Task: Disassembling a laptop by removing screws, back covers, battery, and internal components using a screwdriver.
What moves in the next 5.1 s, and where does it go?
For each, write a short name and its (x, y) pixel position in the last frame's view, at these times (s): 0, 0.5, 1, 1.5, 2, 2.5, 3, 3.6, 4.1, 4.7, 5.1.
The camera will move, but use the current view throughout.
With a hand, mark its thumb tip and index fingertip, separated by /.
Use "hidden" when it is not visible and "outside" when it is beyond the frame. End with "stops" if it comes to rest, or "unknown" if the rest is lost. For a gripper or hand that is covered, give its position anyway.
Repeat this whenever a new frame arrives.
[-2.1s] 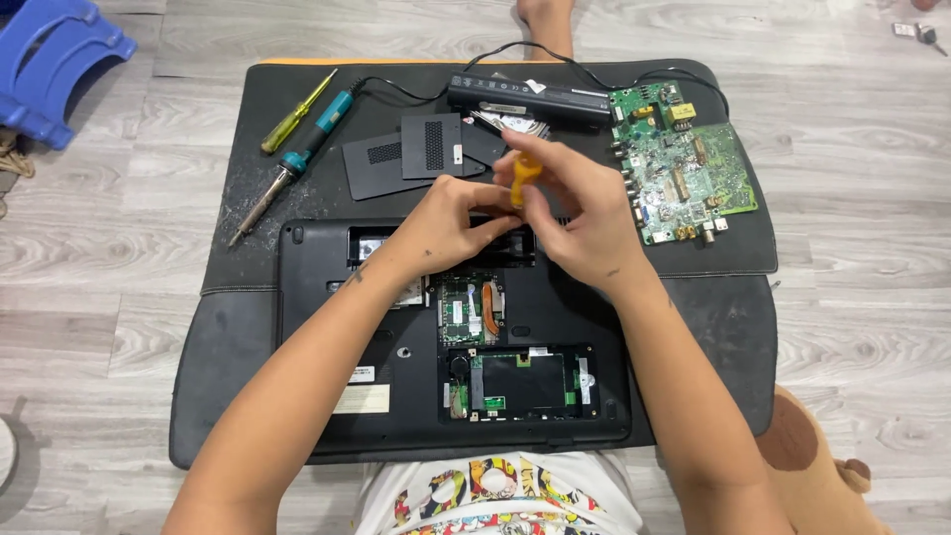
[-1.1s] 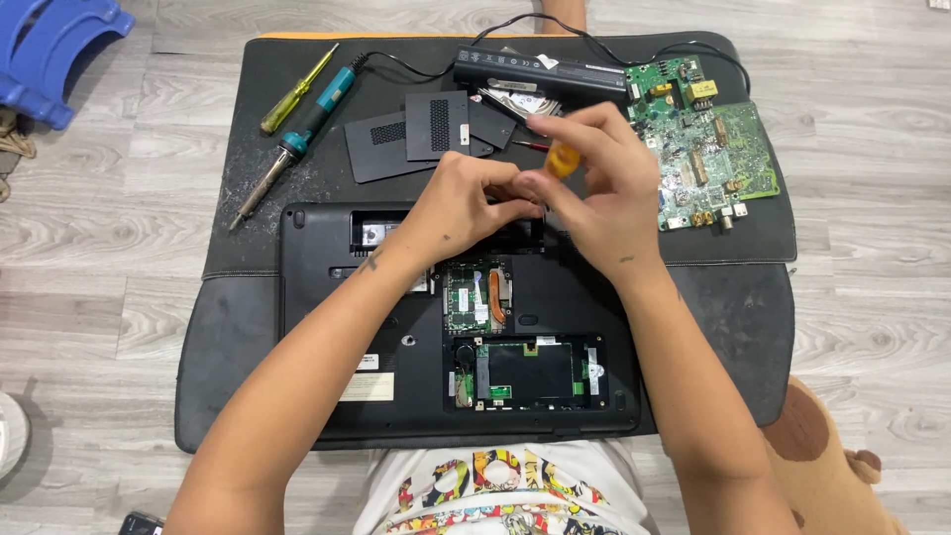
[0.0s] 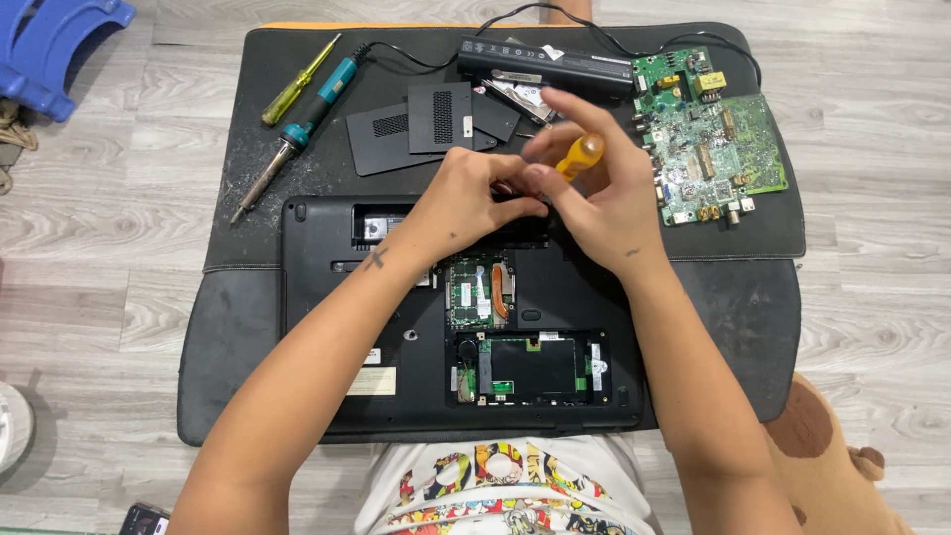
yellow-handled screwdriver: (571, 165) (651, 146) (669, 142) (727, 129) (782, 119) (617, 152) (648, 154) (648, 160) (645, 161) (644, 160) (647, 177)
red and clear tester screwdriver: (576, 147) (576, 147) (576, 147) (576, 147) (576, 147) (576, 147) (597, 161) (597, 166) (592, 164) (593, 161) (603, 171)
black vented cover with white label: (440, 117) (440, 117) (440, 117) (440, 117) (440, 117) (440, 117) (440, 117) (440, 117) (440, 117) (437, 79) (433, 88)
large black vented cover: (385, 140) (385, 140) (385, 140) (385, 140) (385, 140) (385, 140) (385, 140) (385, 140) (385, 140) (378, 124) (374, 113)
small black plastic cover: (496, 119) (496, 119) (496, 119) (496, 119) hidden hidden hidden hidden hidden (502, 107) (486, 102)
left hand: (536, 211)/(533, 193) (519, 213)/(524, 208) (519, 216)/(514, 218) (528, 209)/(526, 206) (519, 151)/(511, 145) (531, 106)/(544, 99) (551, 130)/(558, 127) (543, 138)/(547, 135) (505, 155)/(512, 145) (474, 137)/(480, 128) (488, 155)/(493, 144)
right hand: (532, 177)/(549, 95) (625, 119)/(657, 60) (646, 110)/(680, 55) (724, 84)/(751, 33) (763, 87)/(790, 38) (613, 168)/(611, 146) (632, 171)/(637, 161) (632, 174)/(635, 166) (629, 173)/(632, 165) (623, 174)/(629, 166) (643, 191)/(652, 193)

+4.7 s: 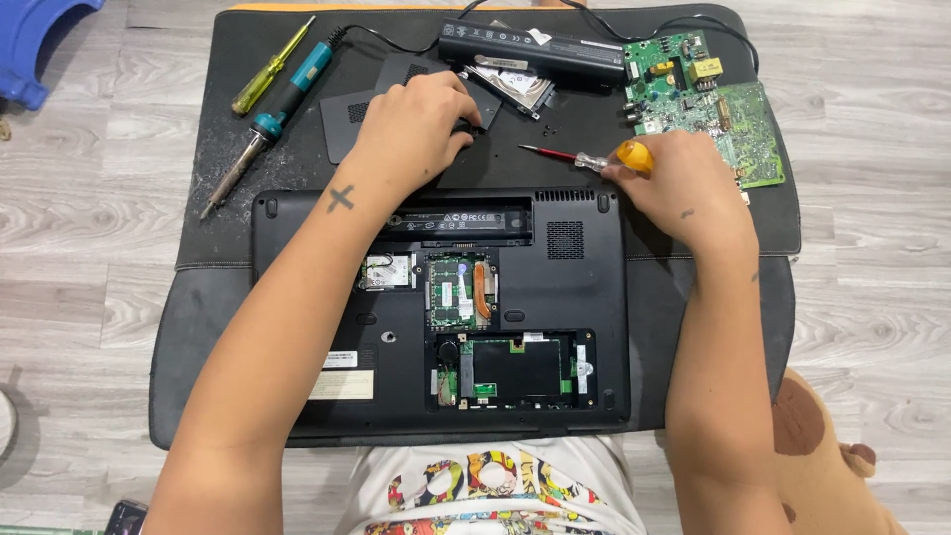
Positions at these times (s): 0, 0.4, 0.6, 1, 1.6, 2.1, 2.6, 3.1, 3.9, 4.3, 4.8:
yellow-handled screwdriver: (637, 158) (640, 175) (659, 196) (662, 244) (666, 245) stops
red and clear tester screwdriver: (581, 160) (593, 170) (619, 195) (626, 235) (628, 226) stops
silver hard drive: (511, 85) (511, 85) (511, 85) (511, 85) (511, 85) (511, 85) (543, 101) (511, 78) hidden hidden hidden
large black vented cover: (352, 123) (337, 109) stops
small black plastic cover: (480, 107) (459, 101) stops
left hand: (458, 134)/(463, 124) (472, 153)/(478, 141) (486, 162)/(489, 155) (531, 151)/(524, 144) (545, 112)/(556, 112) (506, 106)/(560, 72) (513, 125)/(540, 43) (526, 96)/(534, 33) (499, 76)/(508, 74) (510, 88)/(529, 80) (502, 56)/(509, 56)
right hand: (614, 173)/(621, 163) (636, 190)/(645, 192) (649, 214)/(669, 219) (641, 263)/(661, 263) (637, 252)/(664, 258) stops

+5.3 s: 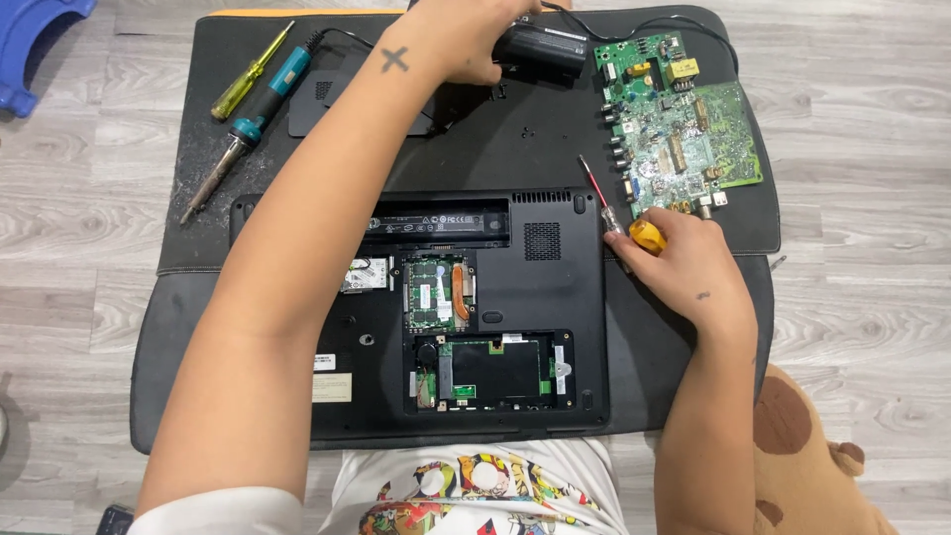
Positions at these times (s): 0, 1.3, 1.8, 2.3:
yellow-handled screwdriver: (649, 236) (560, 97) (524, 64) (529, 75)
right hand: (616, 239)/(645, 244) (580, 115)/(543, 74) (542, 81)/(520, 55) (545, 87)/(517, 57)

